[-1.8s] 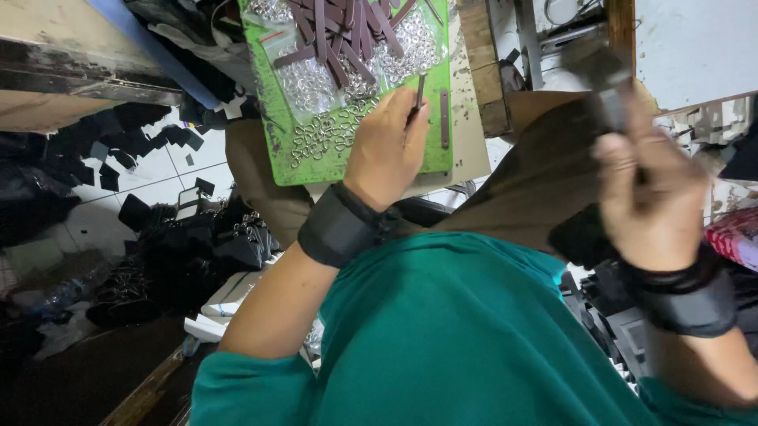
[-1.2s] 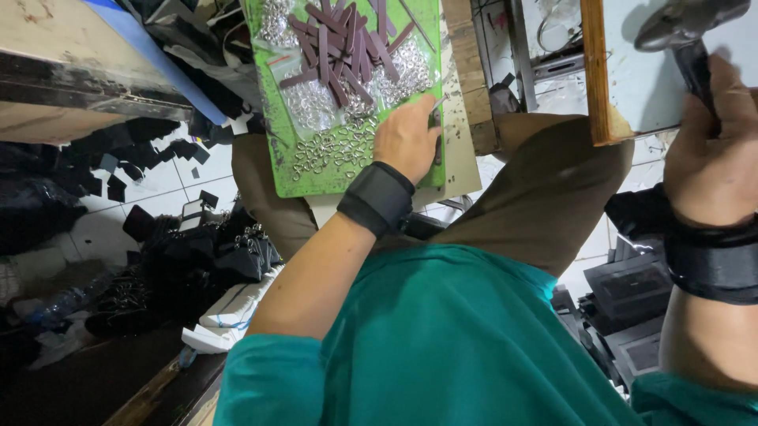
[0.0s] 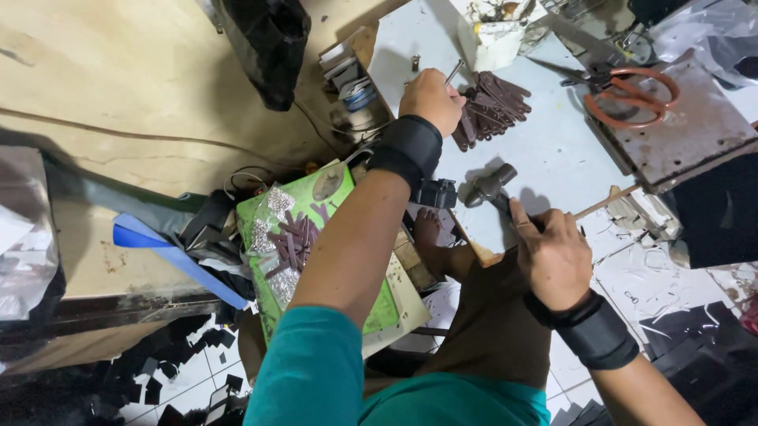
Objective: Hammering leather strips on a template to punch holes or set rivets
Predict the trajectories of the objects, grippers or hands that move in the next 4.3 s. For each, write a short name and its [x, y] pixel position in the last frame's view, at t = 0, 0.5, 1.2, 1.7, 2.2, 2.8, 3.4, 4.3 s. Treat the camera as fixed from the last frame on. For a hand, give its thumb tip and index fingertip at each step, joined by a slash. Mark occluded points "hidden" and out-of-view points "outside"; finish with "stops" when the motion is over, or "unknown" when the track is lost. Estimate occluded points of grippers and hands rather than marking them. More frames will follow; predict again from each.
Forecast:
ball-peen hammer: [502, 206] [502, 208] [506, 210] [522, 228] stops
thin metal punch: [452, 75] [452, 100] [295, 260] [325, 269] [354, 277] [385, 298] [335, 280] [360, 281]
brown leather strip: hidden hidden hidden hidden [365, 272] [395, 292] [385, 295] [384, 302]
left hand: [458, 100]/[452, 105] [458, 106]/[442, 101] [300, 269]/[298, 272] [352, 239]/[342, 243] [362, 286]/[368, 292] [397, 305]/[398, 312] [335, 282]/[346, 282] [364, 281]/[366, 280]
right hand: [525, 227]/[515, 197] [525, 230]/[513, 200] [517, 228]/[511, 206] [430, 278]/[424, 263] [403, 293]/[401, 288] [397, 303]/[392, 294] [389, 299]/[379, 289] [384, 300]/[376, 288]

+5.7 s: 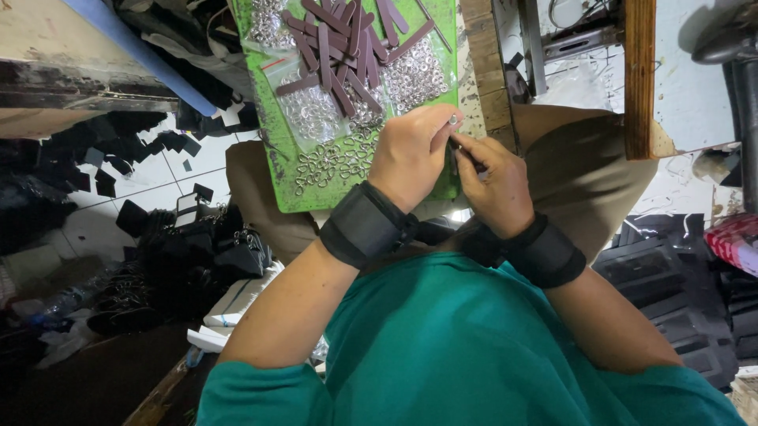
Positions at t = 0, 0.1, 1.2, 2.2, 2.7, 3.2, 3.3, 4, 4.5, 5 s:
ball-peen hammer: [746, 97] [746, 97] [544, 133] [553, 119] [530, 143] [526, 149] stops
thin metal punch: [452, 123] [453, 123] [452, 114] [429, 113] [428, 120] [431, 122] [431, 122] [429, 120] [433, 121] [435, 124]
left hand: [455, 120]/[460, 124] [456, 121]/[458, 126] [448, 120]/[435, 130] [440, 122]/[439, 123] [444, 132]/[445, 128] [444, 131]/[445, 129] [444, 131]/[445, 129] [446, 128]/[445, 125] [445, 130]/[444, 130] [447, 132]/[444, 136]
right hand: [459, 153]/[449, 133] [458, 154]/[450, 134] [546, 163]/[546, 119] [563, 142]/[552, 115] [535, 160]/[522, 141] [532, 162]/[522, 142] [532, 162]/[519, 144] [530, 163]/[520, 143] [531, 163]/[523, 137] [530, 164]/[522, 132]

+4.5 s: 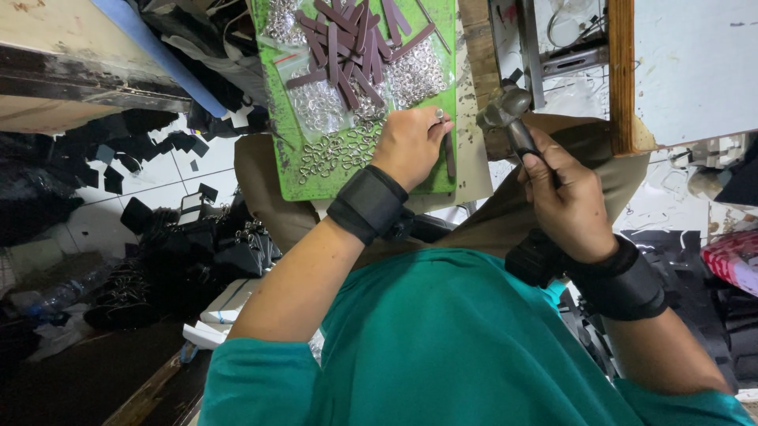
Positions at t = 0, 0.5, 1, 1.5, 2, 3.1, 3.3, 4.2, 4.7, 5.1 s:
ball-peen hammer: [521, 140] [521, 137] [516, 137] [490, 139] [514, 108] [733, 73] stops
thin metal punch: [438, 117] [440, 119] [449, 121] [448, 127] [446, 119] [449, 115] [448, 118] [413, 134] [419, 138] [424, 137]
brown leather strip: [450, 153] [450, 153] [450, 153] [450, 153] [450, 153] [450, 153] [450, 153] [464, 134] [463, 126] [457, 128]
left hand: [449, 125]/[448, 125] [451, 126]/[448, 131] [450, 126]/[442, 132] [446, 129]/[436, 137] [445, 122]/[435, 129] [459, 116]/[445, 120] [460, 122]/[449, 124] [440, 135]/[438, 133] stops
right hand: [529, 153]/[521, 129] [528, 153]/[520, 124] [525, 154]/[517, 126] [509, 170]/[503, 125] [525, 139]/[523, 98] [477, 152]/[484, 139] [458, 151]/[459, 143] [459, 140]/[461, 135] [459, 141]/[458, 135] [472, 142]/[469, 129]

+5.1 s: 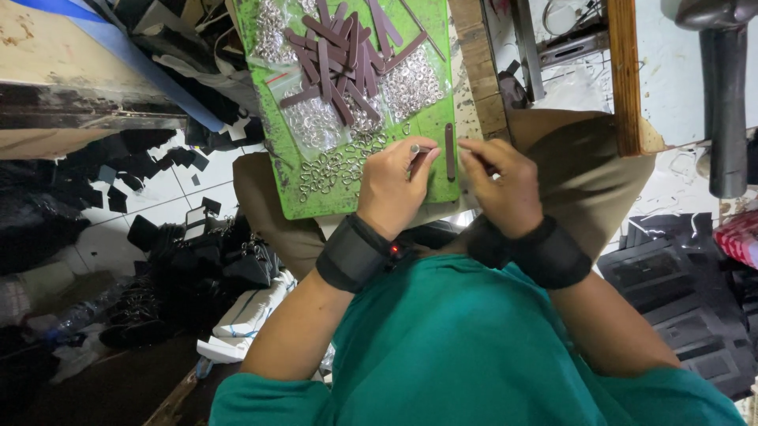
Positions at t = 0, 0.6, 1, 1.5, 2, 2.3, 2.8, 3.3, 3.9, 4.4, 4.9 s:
ball-peen hammer: [725, 83] [717, 100] [722, 90] [721, 91] [719, 86] [702, 92] [491, 171] [491, 146] [479, 152] [557, 159] [535, 173]
thin metal punch: [415, 154] [436, 144] [437, 143] [439, 144] [438, 144] [445, 146] [446, 144] [448, 142] [416, 181] [418, 174] [419, 172]
left hand: [437, 151]/[433, 150] [447, 150]/[446, 144] [445, 151]/[444, 145] [445, 151]/[444, 147] [443, 152]/[442, 146] [442, 151]/[440, 149] [440, 146]/[444, 140] [445, 147]/[440, 151] [425, 184]/[427, 178] [428, 182]/[427, 174] [430, 179]/[430, 170]
right hand: [465, 154]/[460, 142] [685, 142]/[696, 140] [730, 115]/[701, 145] [720, 112]/[706, 111] [706, 111]/[720, 97] [709, 127]/[708, 97] [512, 197]/[509, 152] [504, 168]/[499, 146] [488, 172]/[484, 148] [559, 182]/[566, 138] [543, 195]/[545, 156]

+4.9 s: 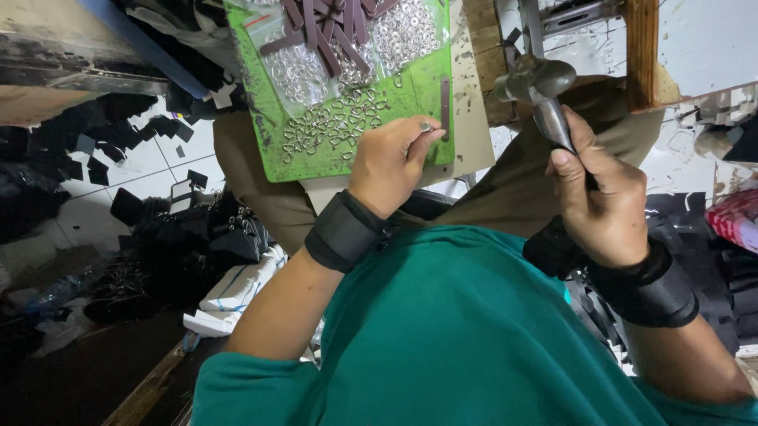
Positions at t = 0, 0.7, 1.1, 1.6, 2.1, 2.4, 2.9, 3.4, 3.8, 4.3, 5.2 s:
ball-peen hammer: [552, 124] [538, 130] [536, 130] [535, 131] [496, 158] [560, 180] [473, 122] [568, 107] outside outside outside
thin metal punch: [424, 129] [440, 129] [442, 131] [444, 132] [448, 135] [451, 134] [448, 130] [396, 75] [444, 57] outside outside
brown leather strip: [445, 106] [445, 106] [445, 106] [445, 106] [445, 106] [445, 106] [445, 106] [445, 106] hidden hidden outside
left hand: [436, 137]/[436, 127] [446, 136]/[446, 127] [446, 136]/[446, 127] [442, 140]/[446, 129] [440, 142]/[448, 136] [442, 136]/[447, 130] [444, 134]/[448, 128] [408, 94]/[406, 83] [438, 73]/[432, 70] [430, 69]/[428, 63] outside
right hand: [557, 153]/[561, 110] [542, 160]/[549, 116] [541, 161]/[547, 117] [539, 162]/[544, 117] [517, 190]/[512, 147] [565, 205]/[552, 206] [488, 148]/[479, 119] [581, 153]/[576, 143] outside outside [748, 46]/outside

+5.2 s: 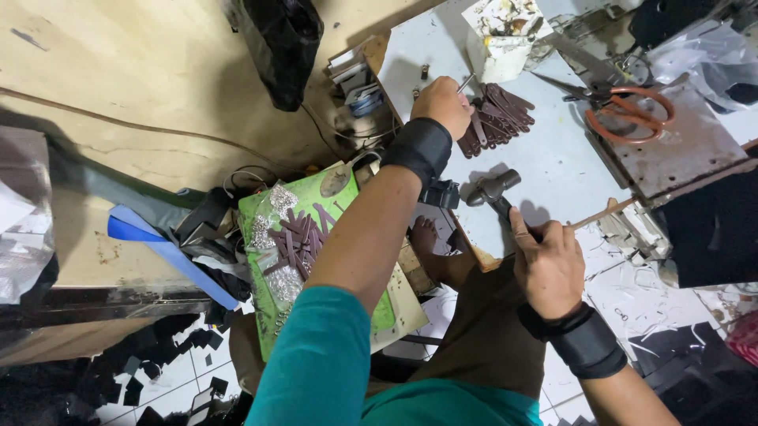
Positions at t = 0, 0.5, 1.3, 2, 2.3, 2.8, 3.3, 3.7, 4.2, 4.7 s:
ball-peen hammer: [503, 211] [501, 204] [504, 238] stops
thin metal punch: [464, 84] [395, 162] [262, 298] [250, 314] [246, 323] [286, 317] [316, 300] [331, 287] [342, 284] [354, 281]
brown leather strip: hidden hidden hidden [331, 249] [331, 245] [390, 285] [372, 297] [372, 295] [373, 298] [374, 302]
left hand: [464, 110]/[459, 112] [395, 171]/[391, 188] [261, 305]/[268, 302] [246, 321]/[259, 327] [243, 330]/[255, 334] [282, 325]/[295, 324] [318, 303]/[324, 300] [340, 288]/[343, 285] [351, 283]/[351, 282] [357, 283]/[358, 282]
right hand: [524, 241]/[513, 208] [519, 222]/[512, 203] [357, 298]/[349, 290] [335, 266]/[340, 260] [340, 265]/[347, 259] [398, 300]/[407, 294] [378, 306]/[368, 295] stops

